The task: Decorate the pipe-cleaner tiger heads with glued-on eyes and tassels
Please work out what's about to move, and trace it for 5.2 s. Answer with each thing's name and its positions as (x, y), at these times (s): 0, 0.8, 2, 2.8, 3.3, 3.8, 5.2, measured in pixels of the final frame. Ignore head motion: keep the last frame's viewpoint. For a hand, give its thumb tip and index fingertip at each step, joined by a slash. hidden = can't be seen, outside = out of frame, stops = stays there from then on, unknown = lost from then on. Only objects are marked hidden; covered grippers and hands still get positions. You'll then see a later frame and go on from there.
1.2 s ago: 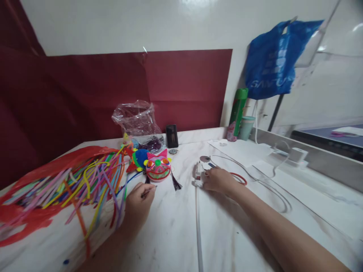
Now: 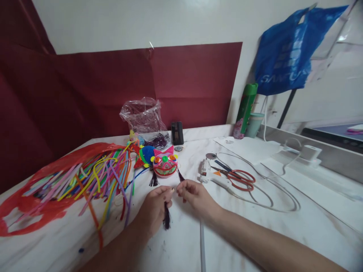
pink pipe-cleaner tiger head: (165, 163) (165, 163) (169, 163) (169, 184) (171, 189) (163, 186) (162, 186)
dark purple tassel: (167, 215) (173, 213) (205, 182) (198, 189) (192, 194) (203, 199) hidden
left hand: (173, 190)/(171, 193) (178, 195)/(179, 193) (170, 175)/(166, 157) (156, 193)/(156, 176) (173, 194)/(175, 175) (159, 197)/(161, 175) (169, 200)/(172, 185)
right hand: (177, 189)/(178, 191) (178, 197)/(177, 200) (198, 164)/(199, 168) (194, 180)/(192, 181) (188, 183)/(189, 185) (194, 177)/(194, 180) (177, 202)/(177, 205)

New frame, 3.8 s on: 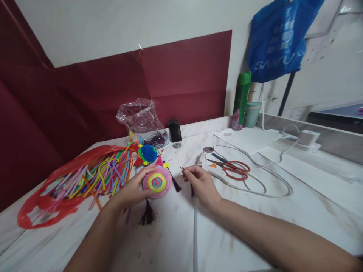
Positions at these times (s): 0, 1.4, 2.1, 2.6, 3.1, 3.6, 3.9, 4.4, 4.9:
left hand: (155, 191)/(156, 171) (164, 193)/(165, 180) (167, 192)/(168, 182) (162, 189)/(165, 176) (165, 191)/(168, 178) (166, 191)/(168, 178) (165, 191)/(169, 179) (165, 191)/(170, 178) (162, 185)/(170, 178)
right hand: (183, 171)/(185, 174) (170, 194)/(170, 197) (171, 194)/(171, 196) (169, 193)/(170, 196) (168, 190)/(169, 194) (169, 190)/(171, 192) (170, 191)/(171, 197) stops

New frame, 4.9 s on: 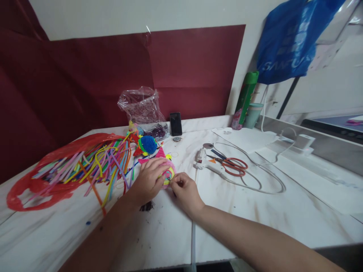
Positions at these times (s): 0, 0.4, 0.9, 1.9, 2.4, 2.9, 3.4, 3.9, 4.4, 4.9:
slim blue and black craft tool: (218, 155) (218, 155) (218, 155) (218, 155) (218, 155) (218, 155) (208, 152) (192, 148) (171, 175) (171, 175)
left hand: (164, 174)/(171, 169) (165, 173)/(171, 169) (165, 173)/(170, 168) (160, 171)/(166, 165) (158, 170)/(163, 164) (159, 169)/(163, 162) (158, 170)/(163, 163) (159, 171)/(165, 164) stops
right hand: (173, 183)/(173, 188) (172, 183)/(172, 188) (172, 184)/(171, 184) (175, 184)/(173, 183) (180, 177)/(176, 177) (239, 134)/(238, 141) (212, 147)/(214, 145) (193, 150)/(192, 153) (170, 178)/(170, 180) (170, 178)/(170, 179)

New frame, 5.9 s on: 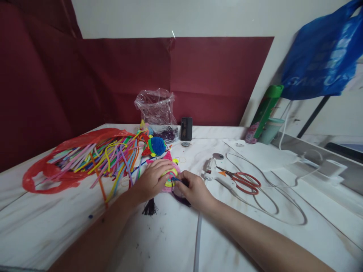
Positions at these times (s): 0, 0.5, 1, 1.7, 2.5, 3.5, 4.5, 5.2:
pink pipe-cleaner tiger head: (167, 175) (167, 175) (168, 174) (168, 174) (168, 175) (165, 173) (174, 162) (175, 158)
slim blue and black craft tool: (182, 181) (191, 194) (183, 179) (183, 180) (184, 181) (185, 176) (197, 167) (207, 171)
left hand: (169, 174)/(176, 169) (169, 178)/(175, 170) (170, 177)/(175, 170) (170, 178)/(176, 171) (170, 175)/(176, 170) (158, 166)/(157, 170) (168, 167)/(162, 154) (165, 168)/(158, 147)
right hand: (178, 183)/(178, 184) (176, 176)/(179, 181) (179, 182)/(179, 183) (178, 183)/(180, 185) (180, 183)/(180, 185) (177, 177)/(178, 180) (185, 170)/(189, 160) (187, 170)/(192, 153)

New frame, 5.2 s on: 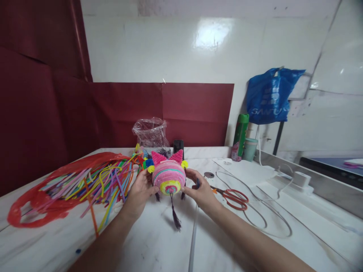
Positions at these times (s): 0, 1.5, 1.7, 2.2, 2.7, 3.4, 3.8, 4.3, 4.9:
pink pipe-cleaner tiger head: (169, 176) (169, 190) stops
dark purple tassel: (175, 217) (168, 224) stops
slim blue and black craft tool: (196, 185) (196, 211) (197, 211) (197, 193) (179, 195) (178, 194) (178, 196) (178, 196) (181, 191)
left hand: (160, 186)/(154, 168) (167, 191)/(166, 186) (167, 189)/(167, 187) (164, 188)/(167, 186) (165, 190)/(169, 184) (168, 190)/(173, 184) stops
right hand: (180, 186)/(184, 172) (176, 196)/(180, 193) (177, 195)/(180, 193) (190, 181)/(187, 183) (180, 198)/(177, 198) (177, 198)/(182, 202) (177, 199)/(181, 202) (178, 200)/(182, 203) (180, 194)/(184, 198)

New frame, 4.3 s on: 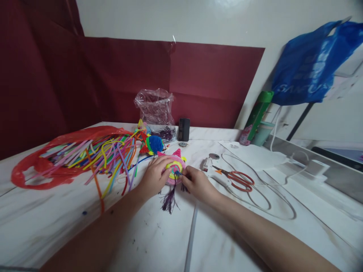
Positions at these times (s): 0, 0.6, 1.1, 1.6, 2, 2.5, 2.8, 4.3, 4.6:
pink pipe-cleaner tiger head: (173, 168) (173, 169) (174, 168) (174, 169) (171, 168) (173, 168) (174, 168) (171, 149) (164, 165)
dark purple tassel: (170, 199) (169, 200) (170, 200) (171, 200) (170, 199) (170, 199) (170, 199) (161, 189) hidden
slim blue and black craft tool: (181, 174) (185, 169) (181, 175) (200, 172) (209, 163) (225, 161) stops
left hand: (171, 168)/(176, 162) (170, 168)/(176, 162) (171, 168)/(176, 163) (172, 168)/(175, 164) (164, 164)/(168, 162) (166, 167)/(170, 162) (168, 168)/(170, 161) (161, 168)/(152, 142) (143, 161)/(160, 153)
right hand: (181, 177)/(185, 181) (183, 172)/(188, 176) (181, 178)/(184, 181) (191, 160)/(195, 165) (202, 156)/(202, 154) (222, 150)/(224, 145) (192, 160)/(190, 157) (189, 179)/(184, 162) (184, 179)/(192, 148)

